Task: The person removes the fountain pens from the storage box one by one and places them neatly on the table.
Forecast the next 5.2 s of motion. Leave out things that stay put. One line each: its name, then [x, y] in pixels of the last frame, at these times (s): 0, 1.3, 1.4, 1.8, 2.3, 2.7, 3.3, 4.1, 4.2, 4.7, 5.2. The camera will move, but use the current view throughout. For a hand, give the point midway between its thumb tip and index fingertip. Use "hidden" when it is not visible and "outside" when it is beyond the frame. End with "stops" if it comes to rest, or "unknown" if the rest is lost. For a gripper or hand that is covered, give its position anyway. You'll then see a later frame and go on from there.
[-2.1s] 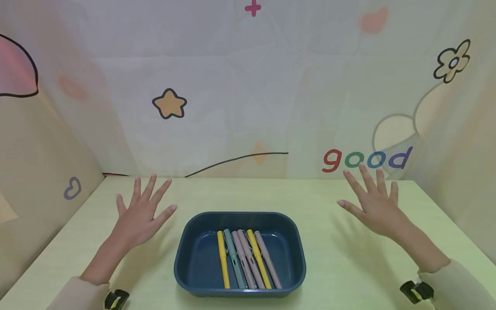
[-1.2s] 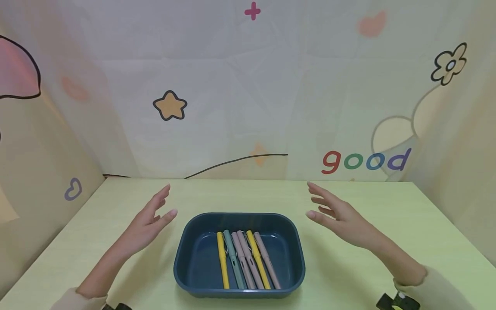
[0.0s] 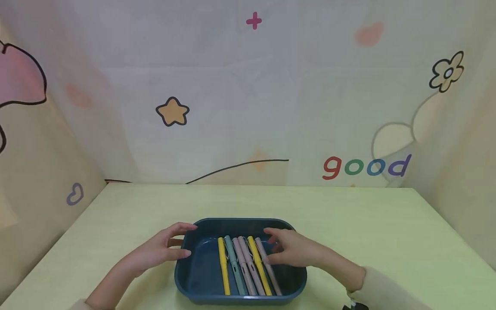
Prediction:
pale mauve fountain pen: [268, 266] [269, 266] [269, 265] [270, 263] [268, 254] [273, 248] [288, 231] [310, 216] [311, 215] [305, 212] [300, 214]
right hand: [265, 241] [267, 259] [268, 260] [266, 255] [261, 238] [264, 231] [280, 216] [303, 203] [304, 202] [299, 201] [294, 203]

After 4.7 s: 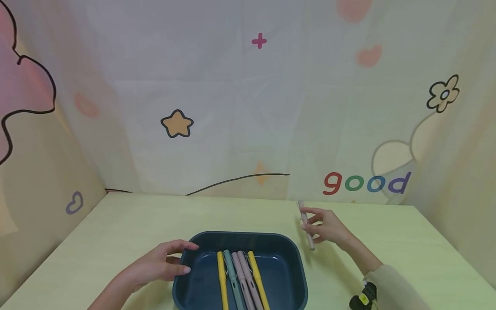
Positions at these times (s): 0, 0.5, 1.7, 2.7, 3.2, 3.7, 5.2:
right hand: [299, 214] [295, 216] [291, 221] [294, 222] [300, 224] [301, 225] [258, 261]

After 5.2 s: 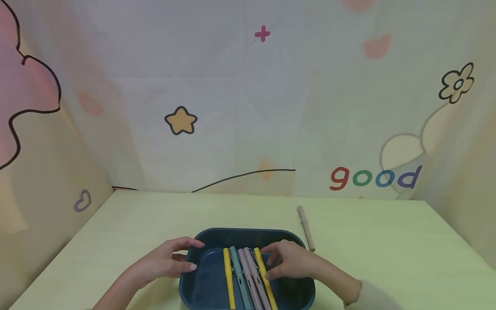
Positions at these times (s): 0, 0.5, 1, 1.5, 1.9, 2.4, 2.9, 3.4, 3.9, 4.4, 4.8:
yellow fountain pen: [266, 278] [265, 278] [267, 278] [271, 278] [271, 273] [273, 260] [282, 245] [308, 217] [318, 212] [319, 214] [319, 220]
right hand: [264, 258] [263, 261] [263, 265] [264, 268] [267, 261] [267, 247] [274, 230] [300, 207] [310, 203] [312, 206] [312, 212]

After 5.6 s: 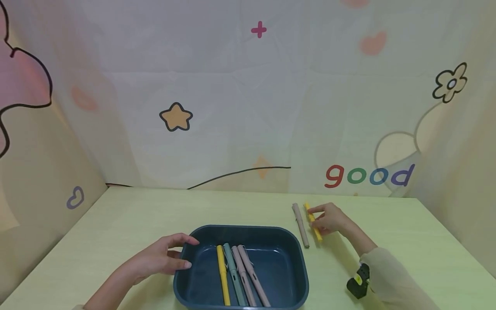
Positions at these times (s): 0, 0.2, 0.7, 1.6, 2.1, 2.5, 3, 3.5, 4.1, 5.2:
right hand: [307, 215] [308, 215] [308, 217] [309, 217] [315, 214] [312, 212] [298, 219] [274, 233] [256, 251] [250, 261]

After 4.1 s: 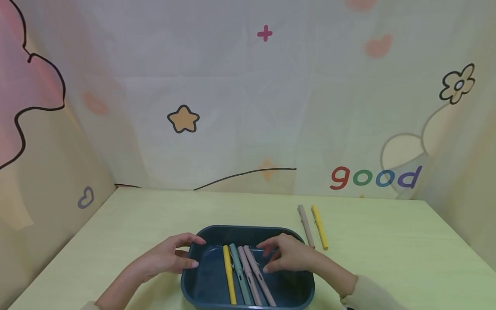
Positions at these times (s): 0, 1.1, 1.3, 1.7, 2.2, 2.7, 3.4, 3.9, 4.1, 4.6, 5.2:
pale mauve fountain pen: [259, 276] [259, 275] [259, 275] [264, 275] [270, 271] [270, 263] [280, 245] [293, 234] [299, 231] [315, 223] [328, 217]
right hand: [262, 252] [256, 261] [255, 261] [260, 266] [264, 261] [264, 251] [277, 231] [290, 222] [295, 219] [312, 212] [324, 208]

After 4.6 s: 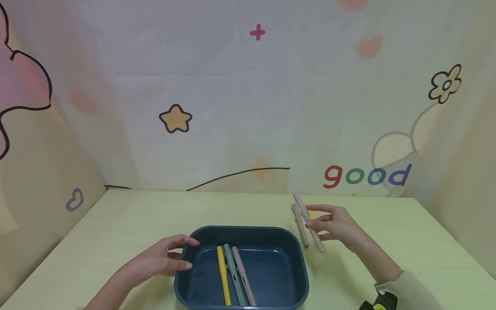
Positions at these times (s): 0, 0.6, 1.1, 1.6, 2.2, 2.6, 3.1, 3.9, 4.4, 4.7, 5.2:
pale mauve fountain pen: [308, 222] [321, 216] [326, 217] [326, 220] [326, 222] stops
right hand: [305, 211] [317, 207] [322, 209] [322, 212] [322, 216] [324, 217] [325, 218] [327, 217] [321, 210] [311, 214] [280, 229]

